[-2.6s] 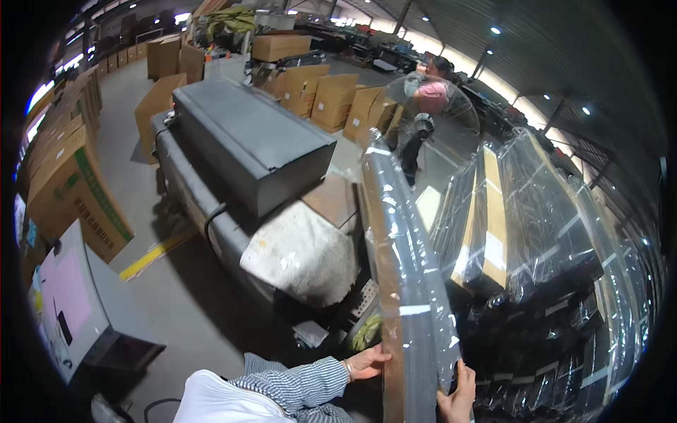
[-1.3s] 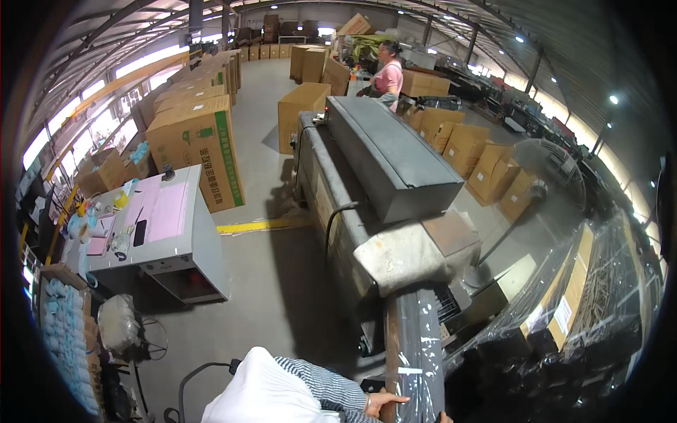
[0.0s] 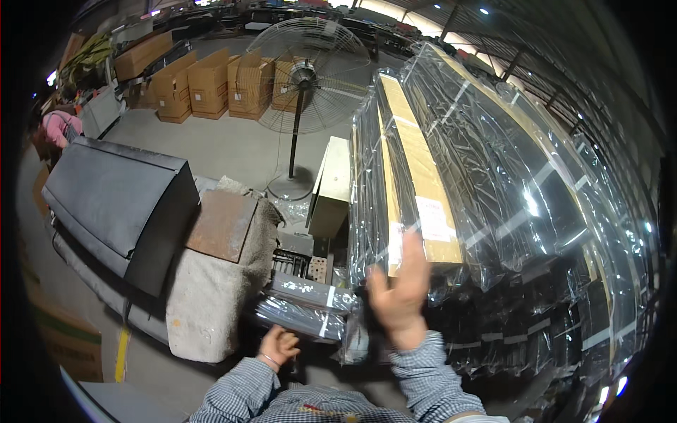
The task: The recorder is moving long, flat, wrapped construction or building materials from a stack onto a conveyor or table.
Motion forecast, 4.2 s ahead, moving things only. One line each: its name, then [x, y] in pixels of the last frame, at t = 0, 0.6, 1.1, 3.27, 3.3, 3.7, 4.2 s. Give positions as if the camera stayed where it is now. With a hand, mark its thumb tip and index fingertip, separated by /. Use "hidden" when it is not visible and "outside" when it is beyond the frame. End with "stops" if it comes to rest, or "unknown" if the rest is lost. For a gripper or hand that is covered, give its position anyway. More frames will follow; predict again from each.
long plastic-wrapped plank pack: [418, 169] [411, 210] [347, 242] [325, 346] [321, 344] [316, 327] [307, 343]
long plastic-wrapped plank pack: [389, 196] [402, 202] [415, 208] [348, 337] [343, 335] [329, 316] [320, 320]
left hand: [271, 328]/[284, 331] [350, 217]/[376, 228] [338, 281]/[335, 257] [358, 376]/[340, 374] [357, 368]/[330, 369] [332, 354]/[327, 347] [293, 336]/[283, 329]
right hand: [377, 268]/[404, 237] [419, 305]/[442, 276] [402, 343]/[418, 309] [410, 388]/[400, 366] [406, 383]/[395, 362] [390, 362]/[376, 340] [341, 342]/[327, 316]

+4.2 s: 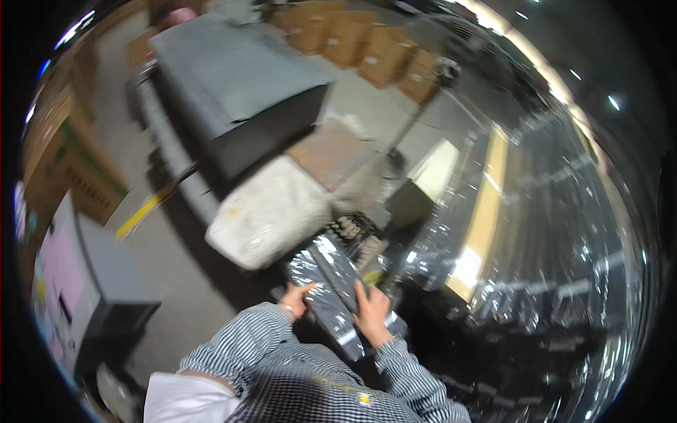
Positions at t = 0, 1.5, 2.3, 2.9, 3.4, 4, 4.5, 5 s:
long plastic-wrapped plank pack: [483, 217] [409, 235] [346, 343] [327, 327] [318, 297] [321, 297] [335, 261] hidden
long plastic-wrapped plank pack: hidden [439, 253] [376, 334] [356, 313] [346, 281] [342, 277] [354, 242] hidden
long plastic-wrapped plank pack: hidden hidden [459, 216] [459, 216] [459, 216] [459, 216] [461, 210] [420, 206]
left hand: [314, 285]/[307, 274] [366, 286]/[371, 263] [344, 413]/[347, 415] [349, 360]/[351, 356] [340, 322]/[341, 324] [314, 283]/[317, 287] [366, 281]/[368, 281] [391, 231]/[395, 242]
right hand: [355, 314]/[360, 283] [402, 325]/[411, 317] outside/[402, 411] [376, 379]/[395, 355] [374, 344]/[386, 314] [345, 303]/[355, 276] [414, 274]/[438, 262] [400, 276]/[423, 265]

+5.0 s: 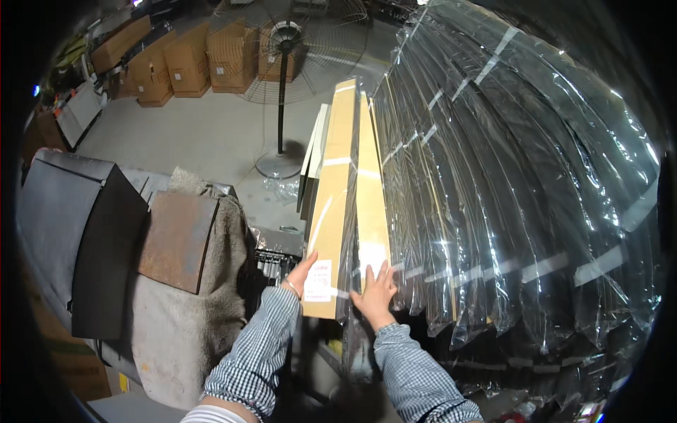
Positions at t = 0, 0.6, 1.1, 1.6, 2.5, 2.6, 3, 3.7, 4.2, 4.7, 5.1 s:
long plastic-wrapped plank pack: [331, 201] [335, 250] [359, 321] [341, 363] [289, 353] [286, 349] [304, 344] [278, 342] hidden hidden hidden
long plastic-wrapped plank pack: [370, 201] [366, 230] [386, 304] [371, 346] [301, 339] [297, 334] [302, 316] [286, 308] hidden hidden hidden
left hand: [315, 253]/[328, 258] [312, 317]/[334, 319] [370, 398]/[384, 396] [375, 396]/[361, 380] [286, 359]/[273, 352] [284, 355]/[272, 351] [267, 326]/[263, 332] [263, 388]/[268, 382] [320, 349]/[327, 341] [520, 185]/[489, 161] [430, 111]/[454, 127]
right hand: [356, 291]/[373, 266] [372, 324]/[382, 312] [408, 407]/[432, 381] [409, 407]/[430, 381] [352, 374]/[347, 338] [350, 370]/[345, 335] [324, 336]/[315, 312] [294, 307]/[294, 310] unknown

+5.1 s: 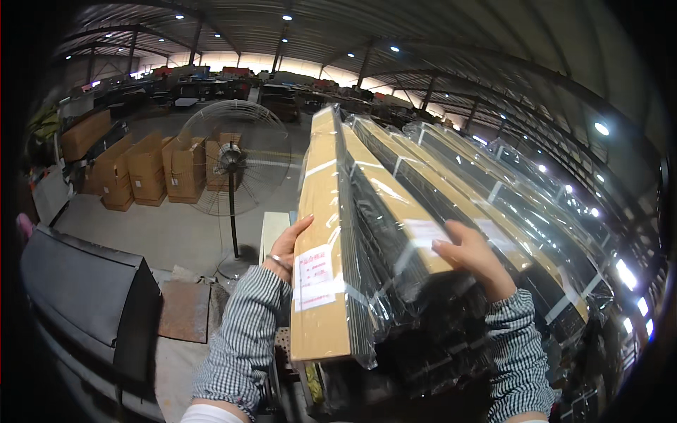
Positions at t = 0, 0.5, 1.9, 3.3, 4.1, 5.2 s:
long plastic-wrapped plank pack: [326, 233] [308, 303] outside [278, 399] [279, 392] hidden
long plastic-wrapped plank pack: [391, 201] [330, 266] [339, 402] [283, 375] [280, 369] hidden
long plastic-wrapped plank pack: [439, 190] [439, 190] [439, 190] [439, 190] [439, 190] [337, 253]
left hand: [309, 220]/[324, 224] [291, 322]/[303, 320] outside [271, 392]/[272, 399] [267, 422]/[273, 419] [318, 253]/[330, 258]
right hand: [433, 249]/[444, 240] [355, 348]/[370, 315] outside/[406, 410] [316, 392]/[301, 368] [313, 366]/[309, 373] [406, 301]/[418, 274]

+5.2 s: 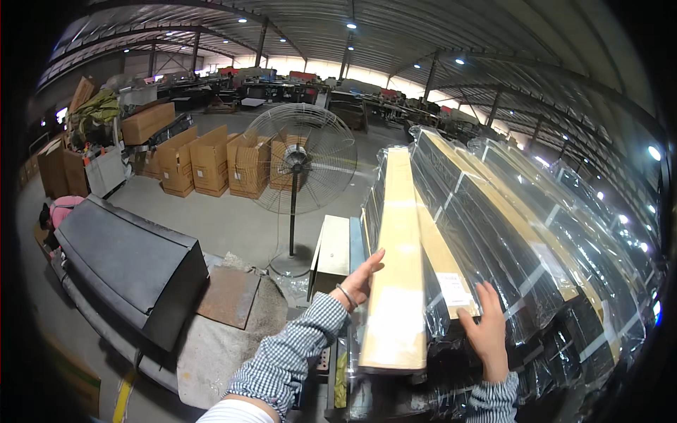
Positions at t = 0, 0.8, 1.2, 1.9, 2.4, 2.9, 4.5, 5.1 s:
long plastic-wrapped plank pack: [398, 259] [337, 330] [359, 369] [337, 394] [315, 415] [316, 406] [312, 385] hidden
long plastic-wrapped plank pack: [440, 254] [379, 299] [380, 355] [356, 376] [331, 398] [328, 384] [316, 363] hidden
left hand: [378, 257]/[389, 265] [322, 353]/[339, 353] [360, 416]/[370, 414] outside outside [304, 397]/[314, 399] [290, 417]/[298, 418] [333, 375]/[338, 377]
right hand: [455, 317]/[472, 291] [402, 386]/[427, 355] outside/[424, 415] outside/[417, 417] outside/[389, 407] [361, 408]/[352, 379] [338, 367]/[338, 368] [431, 336]/[446, 311]

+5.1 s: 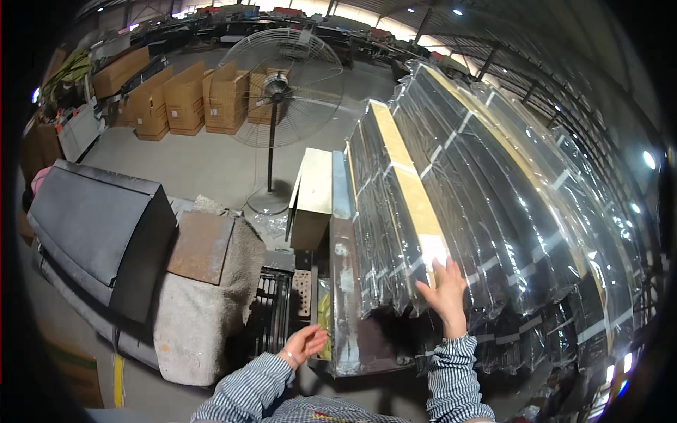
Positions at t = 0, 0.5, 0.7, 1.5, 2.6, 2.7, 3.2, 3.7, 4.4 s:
long plastic-wrapped plank pack: [409, 190] [355, 234] [337, 252] [328, 320] [307, 372] [303, 365] [277, 347] [279, 341] hidden
long plastic-wrapped plank pack: hidden [404, 213] [388, 210] [355, 306] [319, 353] [312, 348] [286, 330] [289, 317] hidden
left hand: [314, 327]/[319, 328] [351, 258]/[355, 253] [316, 271]/[334, 277] [367, 383]/[336, 363] [333, 386]/[323, 382] [323, 374]/[315, 369] [294, 359]/[300, 356] [248, 338]/[252, 336] [288, 362]/[297, 361]
right hand: [420, 287]/[437, 260] [404, 294]/[422, 269] [385, 310]/[404, 281] [396, 403]/[414, 374] [379, 387]/[373, 356] [368, 379]/[363, 350] [344, 360]/[335, 329] [294, 330]/[287, 310] [283, 317]/[289, 290]

